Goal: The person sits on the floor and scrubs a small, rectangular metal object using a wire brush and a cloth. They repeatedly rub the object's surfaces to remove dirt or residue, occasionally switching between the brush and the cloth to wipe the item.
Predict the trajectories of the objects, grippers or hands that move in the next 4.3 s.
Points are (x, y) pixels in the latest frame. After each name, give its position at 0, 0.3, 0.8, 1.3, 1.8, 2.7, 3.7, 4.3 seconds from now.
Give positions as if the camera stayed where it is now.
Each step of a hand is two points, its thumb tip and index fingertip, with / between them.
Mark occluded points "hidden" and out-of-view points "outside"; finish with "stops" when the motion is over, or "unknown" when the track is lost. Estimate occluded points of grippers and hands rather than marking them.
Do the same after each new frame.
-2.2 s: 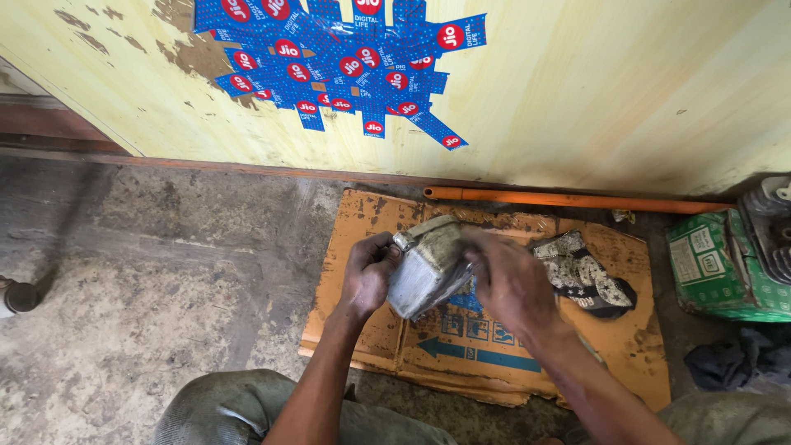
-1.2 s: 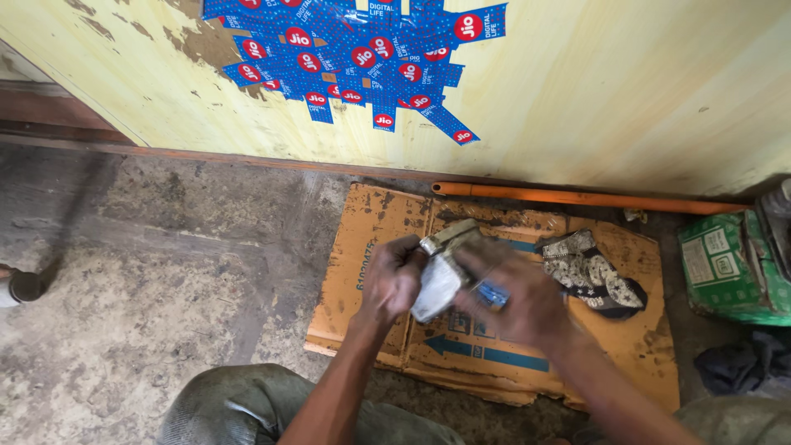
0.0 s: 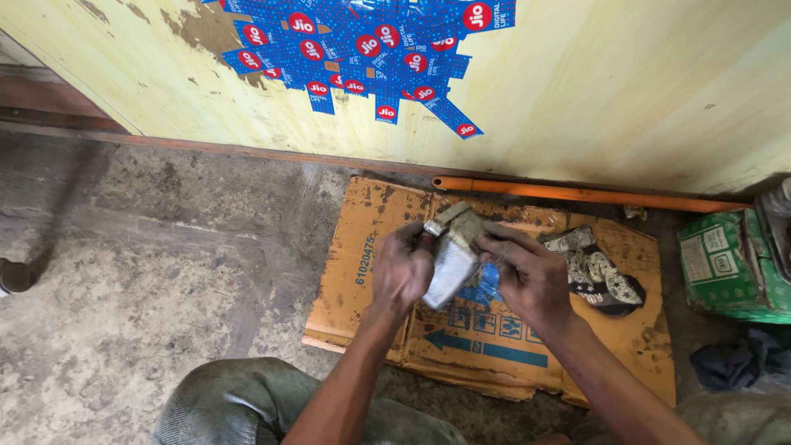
silver metal engine cover: (452, 257) (456, 256) (460, 271) (484, 274) (485, 272) (474, 272) (474, 283) (452, 281)
dark folded piece of sandpaper: (483, 241) (478, 261) (537, 240) (523, 265) (519, 266) (509, 266) (504, 246) (492, 259)
left hand: (421, 239)/(434, 249) (426, 242)/(436, 250) (432, 244)/(437, 252) (491, 251)/(474, 272) (490, 257)/(475, 275) (483, 260)/(467, 277) (476, 279)/(481, 288) (444, 246)/(443, 267)
right hand: (492, 265)/(470, 256) (485, 277)/(470, 274) (553, 211)/(538, 225) (514, 249)/(515, 256) (518, 255)/(521, 263) (508, 250)/(514, 259) (504, 239)/(515, 237) (496, 247)/(503, 237)

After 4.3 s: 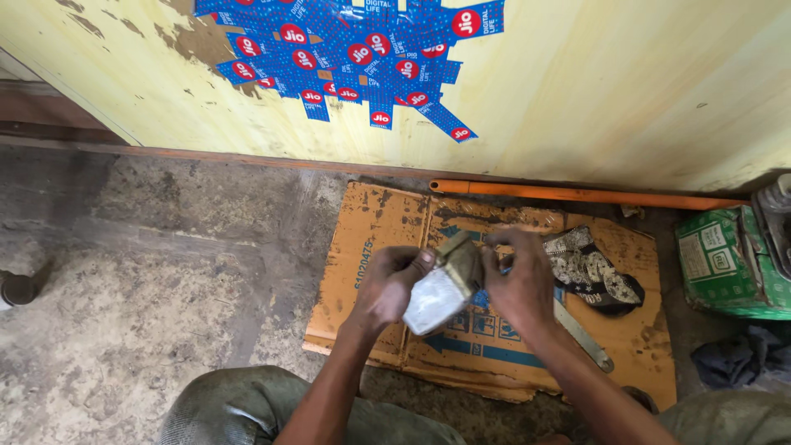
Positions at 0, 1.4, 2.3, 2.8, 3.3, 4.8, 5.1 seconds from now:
silver metal engine cover: (442, 287) (439, 293) (450, 290) (451, 291) (449, 297) (451, 297) (439, 307)
dark folded piece of sandpaper: (482, 263) (469, 267) (475, 260) (476, 254) (464, 263) (488, 246) (449, 257)
left hand: (433, 252)/(433, 273) (435, 255)/(437, 264) (445, 256)/(437, 282) (447, 257)/(444, 276) (451, 263)/(445, 279) (454, 281)/(450, 281) (447, 276)/(439, 278)
right hand: (486, 252)/(493, 241) (477, 249)/(471, 246) (471, 252)/(474, 251) (460, 246)/(463, 246) (459, 245)/(466, 260) (487, 222)/(480, 236) (449, 257)/(448, 263)

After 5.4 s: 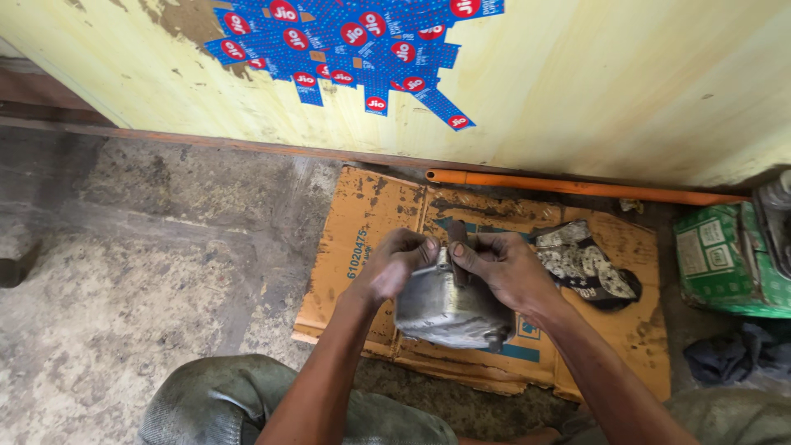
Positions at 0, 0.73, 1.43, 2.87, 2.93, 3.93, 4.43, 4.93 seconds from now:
silver metal engine cover: (450, 304) (449, 314) (454, 317) (455, 314) (453, 315) (447, 318) (450, 313) (436, 334)
dark folded piece of sandpaper: (459, 248) (455, 241) (449, 242) (457, 242) (461, 252) (451, 246) (449, 236) (479, 258)
left hand: (435, 242)/(427, 249) (440, 243)/(426, 267) (443, 246)/(434, 262) (447, 236)/(432, 263) (446, 236)/(430, 264) (441, 242)/(428, 268) (440, 238)/(429, 259) (452, 261)/(424, 268)
right hand: (452, 253)/(451, 257) (448, 255)/(457, 267) (452, 259)/(458, 276) (457, 256)/(463, 281) (456, 259)/(459, 280) (456, 268)/(463, 279) (458, 259)/(474, 274) (491, 267)/(488, 256)

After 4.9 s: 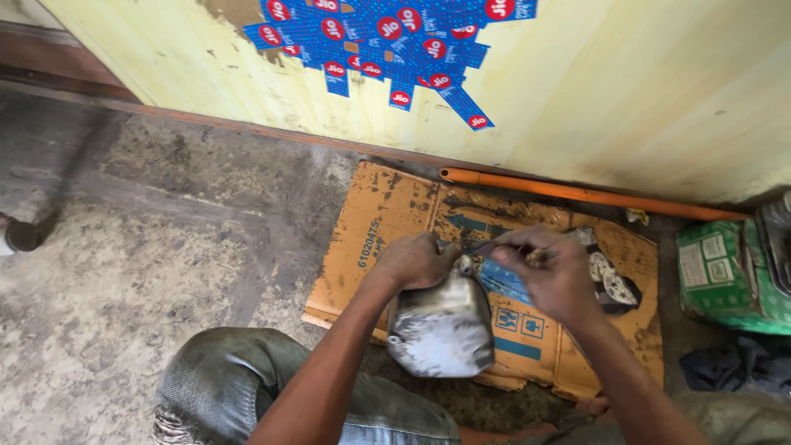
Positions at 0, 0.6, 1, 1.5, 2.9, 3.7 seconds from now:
silver metal engine cover: (442, 321) (455, 325) (459, 330) (460, 333) (468, 325) (466, 277)
dark folded piece of sandpaper: (488, 250) (493, 270) (483, 273) (482, 272) (499, 266) (531, 243)
left hand: (462, 252)/(433, 259) (461, 259)/(436, 276) (465, 261)/(437, 258) (465, 265)/(440, 265) (464, 210)/(447, 251) (477, 223)/(440, 253)
right hand: (500, 258)/(497, 248) (488, 267)/(488, 271) (500, 273)/(490, 274) (496, 274)/(490, 276) (504, 263)/(501, 262) (532, 249)/(526, 236)

